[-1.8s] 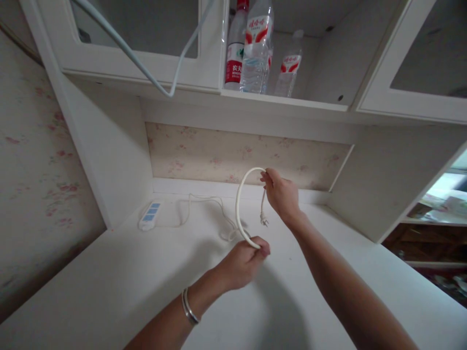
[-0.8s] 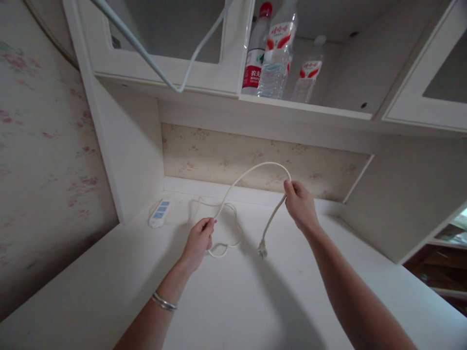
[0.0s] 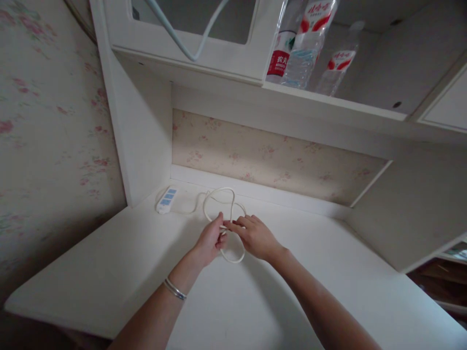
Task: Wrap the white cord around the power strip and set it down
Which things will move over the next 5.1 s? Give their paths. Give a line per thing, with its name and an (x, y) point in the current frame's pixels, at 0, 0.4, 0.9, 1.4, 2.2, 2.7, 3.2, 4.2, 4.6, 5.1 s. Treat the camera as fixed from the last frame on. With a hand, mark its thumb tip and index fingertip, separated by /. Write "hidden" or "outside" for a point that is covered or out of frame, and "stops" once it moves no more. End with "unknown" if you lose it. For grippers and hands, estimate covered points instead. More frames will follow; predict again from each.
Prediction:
white power strip with cord: (225, 222) (234, 228) (240, 243) (241, 256) (241, 260) (257, 243) (254, 236) (229, 247) (227, 247) (231, 247)
left hand: (227, 217)/(231, 224) (230, 221)/(230, 225) (240, 237)/(239, 236) (236, 227)/(241, 240) (241, 238)/(239, 261) (245, 242)/(230, 255) (228, 225)/(220, 237) (246, 256)/(250, 234) (237, 239)/(238, 242) (236, 227)/(240, 243)
right hand: (240, 232)/(231, 228) (272, 227)/(271, 228) (272, 226)/(274, 225) (269, 230)/(257, 238) (268, 230)/(264, 231) (326, 227)/(317, 236) (361, 249)/(349, 248) (226, 220)/(221, 225) (234, 222)/(231, 221) (242, 232)/(240, 218)

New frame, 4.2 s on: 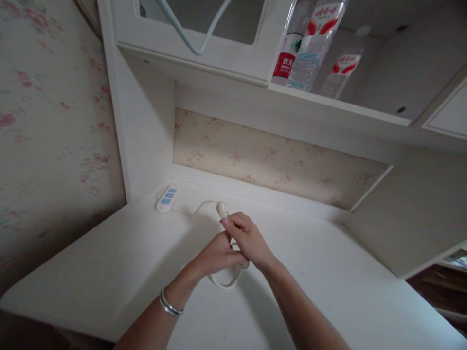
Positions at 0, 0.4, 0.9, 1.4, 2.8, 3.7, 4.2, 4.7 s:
white power strip with cord: (230, 248) (228, 248) (232, 248) (229, 248) (248, 244) (270, 236) (264, 218) (252, 231)
left hand: (247, 257)/(251, 235) (237, 240)/(239, 244) (237, 228)/(240, 244) (223, 221)/(215, 225) (229, 227)/(215, 234) (219, 219)/(212, 228) (204, 195)/(202, 202) (259, 216)/(256, 221)
right hand: (227, 221)/(223, 225) (235, 223)/(232, 222) (243, 233)/(241, 219) (247, 233)/(242, 223) (294, 265)/(301, 277) outside/(438, 271) (373, 228)/(362, 229) (261, 219)/(255, 219)

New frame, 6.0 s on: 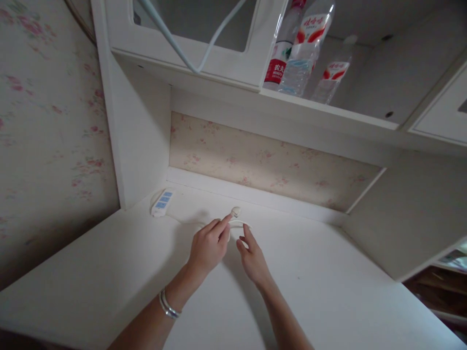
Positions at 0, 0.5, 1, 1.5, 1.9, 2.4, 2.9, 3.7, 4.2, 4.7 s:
white power strip with cord: (231, 226) (227, 245) (231, 257) (257, 268) (240, 277) (228, 249) (227, 267) (235, 279) (232, 269) (236, 271)
left hand: (227, 227)/(233, 216) (224, 231)/(229, 230) (229, 227)/(225, 241) (196, 207)/(189, 219) (207, 213)/(202, 224) (219, 222)/(226, 227) (242, 242)/(248, 250) (244, 258)/(242, 262) (236, 247)/(243, 240) (237, 246)/(241, 239)
right hand: (239, 240)/(244, 223) (238, 243)/(236, 228) (239, 250)/(238, 267) (295, 287)/(289, 288) (277, 281)/(265, 286) (240, 260)/(233, 259) (241, 244)/(237, 250) (247, 243)/(252, 248) (245, 247)/(241, 245) (243, 252)/(239, 237)

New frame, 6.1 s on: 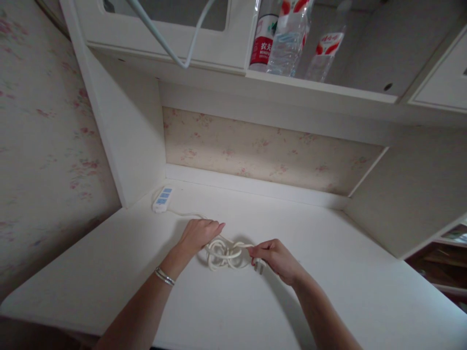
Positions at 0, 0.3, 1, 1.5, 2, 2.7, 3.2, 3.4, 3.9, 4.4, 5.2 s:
white power strip with cord: (226, 253) (242, 259) (291, 246) (325, 219) (299, 245) (225, 232) (232, 234) (234, 232) (228, 222) (229, 219) (235, 227)
left hand: (221, 226)/(213, 233) (219, 219)/(211, 227) (227, 233)/(220, 238) (226, 229)/(215, 238) (215, 211)/(214, 222) (232, 240)/(238, 225) (237, 253)/(240, 240) (235, 242)/(233, 245) (231, 227)/(229, 233) (225, 222)/(223, 234) (224, 232)/(224, 236)
right hand: (252, 248)/(255, 260) (274, 263)/(275, 274) (370, 276)/(344, 249) (408, 219)/(398, 217) unknown

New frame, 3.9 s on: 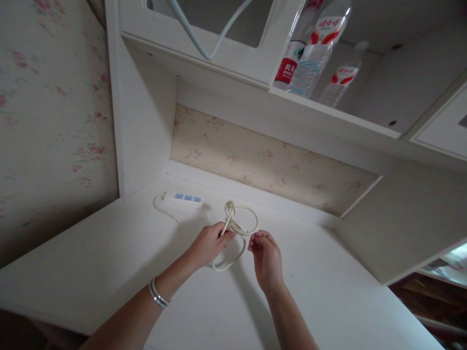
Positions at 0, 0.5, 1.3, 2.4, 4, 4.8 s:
white power strip with cord: (231, 227) (232, 224) (236, 233) (238, 244) (237, 256) (271, 248)
left hand: (235, 233)/(231, 238) (228, 226)/(224, 238) (225, 237)/(224, 240) (240, 250)/(235, 238) (233, 228)/(237, 250) (226, 227)/(223, 235)
right hand: (253, 237)/(252, 236) (233, 244)/(238, 226) (257, 235)/(254, 228) (256, 237)/(247, 237) (257, 244)/(238, 232) (290, 269)/(287, 269)

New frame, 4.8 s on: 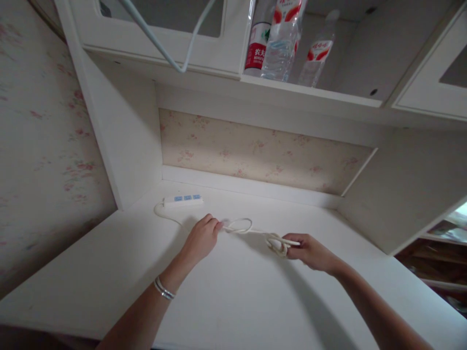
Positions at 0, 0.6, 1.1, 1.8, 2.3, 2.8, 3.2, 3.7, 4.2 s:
white power strip with cord: (266, 237) (278, 207) (264, 234) (228, 238) (240, 227) (237, 230) (233, 235) (229, 233) (225, 229)
left hand: (221, 223)/(220, 231) (221, 226)/(213, 235) (213, 213)/(216, 217) (241, 258)/(241, 266) (233, 234)/(236, 232) (228, 246)/(238, 234) (229, 234)/(233, 233) (224, 229)/(229, 221) (222, 223)/(224, 227)
right hand: (286, 255)/(284, 255) (312, 225)/(311, 226) (286, 246)/(289, 255) (243, 207)/(240, 207) (255, 213)/(252, 211) (259, 210)/(252, 207) (248, 223)/(245, 218) (243, 230)/(245, 228) (226, 239)/(226, 227)

